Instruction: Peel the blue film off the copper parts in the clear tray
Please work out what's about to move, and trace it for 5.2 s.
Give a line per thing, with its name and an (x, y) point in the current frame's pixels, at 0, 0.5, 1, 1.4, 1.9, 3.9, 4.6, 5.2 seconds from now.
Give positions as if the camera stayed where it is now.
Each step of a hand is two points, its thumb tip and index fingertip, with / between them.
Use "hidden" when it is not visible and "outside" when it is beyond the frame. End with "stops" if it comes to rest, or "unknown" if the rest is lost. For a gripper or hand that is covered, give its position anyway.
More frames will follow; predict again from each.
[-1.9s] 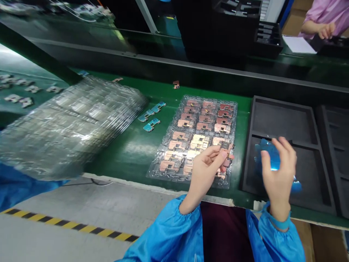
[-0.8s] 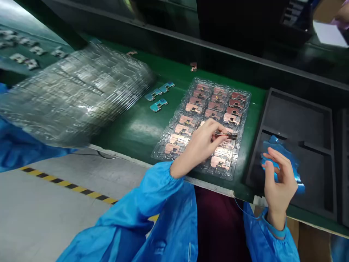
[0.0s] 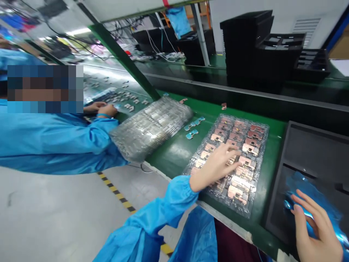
copper part: (224, 106) (227, 106) (229, 105) (240, 168) (236, 191) (234, 185) (237, 182) (239, 183)
copper part: (183, 100) (183, 100) (183, 100) (183, 100) (183, 100) (205, 99) (232, 189) (239, 194)

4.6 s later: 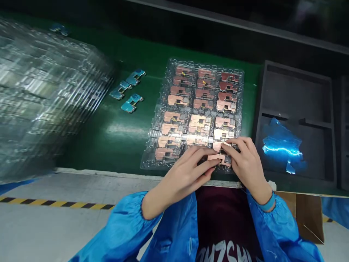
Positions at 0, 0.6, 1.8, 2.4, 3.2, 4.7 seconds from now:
left hand: (211, 166)/(223, 160) (213, 166)/(228, 161) (209, 173)/(215, 168) (208, 173)/(214, 169) (207, 174)/(214, 170) (141, 105)/(130, 95)
right hand: (232, 151)/(221, 146) (242, 164)/(232, 156) (227, 164)/(224, 161) (226, 162)/(225, 162) (229, 174)/(220, 168) (227, 162)/(225, 156)

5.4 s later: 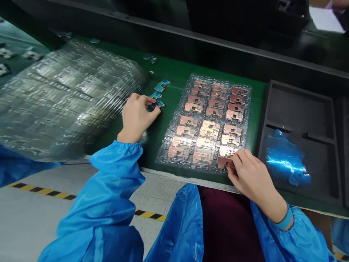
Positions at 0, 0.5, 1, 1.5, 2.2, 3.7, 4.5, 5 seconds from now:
copper part with blue film: (156, 106) (156, 106) (155, 106) (149, 98) (238, 147) (230, 137) (209, 128) (209, 134)
blue film piece: hidden hidden hidden hidden hidden (243, 154) (305, 153) hidden
left hand: (157, 108)/(156, 103) (158, 107)/(156, 103) (158, 109)/(157, 103) (155, 106)/(145, 100) (239, 144)/(236, 143) (233, 134)/(229, 134) (208, 125)/(211, 123) (183, 117)/(190, 110)
right hand: (232, 165)/(233, 167) (230, 166)/(233, 164) (230, 165)/(233, 161) (238, 161)/(234, 153) (245, 137)/(240, 141) (253, 166)/(253, 169) (292, 145)/(303, 132) unknown

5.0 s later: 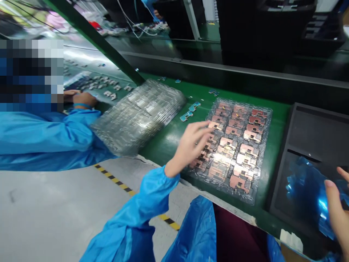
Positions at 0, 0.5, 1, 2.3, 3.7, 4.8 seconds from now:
copper part with blue film: (187, 116) (183, 117) (250, 173) (253, 177) (258, 173) (224, 156)
left hand: (206, 134)/(212, 128) (185, 121)/(185, 119) (249, 177)/(252, 169) (250, 174)/(253, 173) (256, 170)/(253, 173) (225, 156)/(227, 155)

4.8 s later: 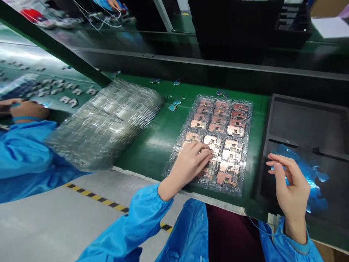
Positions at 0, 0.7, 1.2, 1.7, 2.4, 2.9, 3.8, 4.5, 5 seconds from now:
copper part with blue film: (209, 154) (206, 161) stops
copper part with blue film: (221, 94) (221, 94) (232, 86) (261, 171) (254, 188) (253, 190) (231, 164) (209, 165) (202, 174)
blue film piece: hidden hidden hidden hidden hidden (245, 185) (320, 199) (319, 183) hidden
left hand: (210, 154)/(213, 153) (221, 114)/(222, 116) (230, 92)/(230, 92) (251, 179)/(248, 171) (245, 180)/(247, 172) (245, 183)/(244, 175) (232, 161)/(231, 155) (206, 158)/(210, 159) (206, 140)/(208, 138)
right hand: (276, 165)/(270, 160) (274, 166)/(269, 160) (274, 165)/(268, 160) (255, 163)/(250, 166) (257, 170)/(251, 166) (255, 178)/(252, 180) (315, 189)/(314, 184) (302, 173)/(313, 161) unknown

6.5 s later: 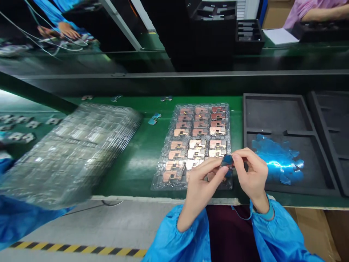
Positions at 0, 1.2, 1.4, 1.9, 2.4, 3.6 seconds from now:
copper part with blue film: (227, 162) (219, 166) (214, 165) (211, 159) (227, 160) (219, 163)
blue film piece: hidden (222, 172) (220, 171) (283, 163) hidden hidden
left hand: (227, 166)/(230, 164) (218, 164)/(222, 163) (213, 158)/(219, 158) (211, 152)/(212, 145) (225, 161)/(227, 155) (215, 155)/(222, 155)
right hand: (234, 155)/(230, 161) (229, 176)/(226, 178) (226, 185)/(224, 187) (278, 160)/(277, 153) (232, 171)/(225, 159) (229, 191)/(220, 176)

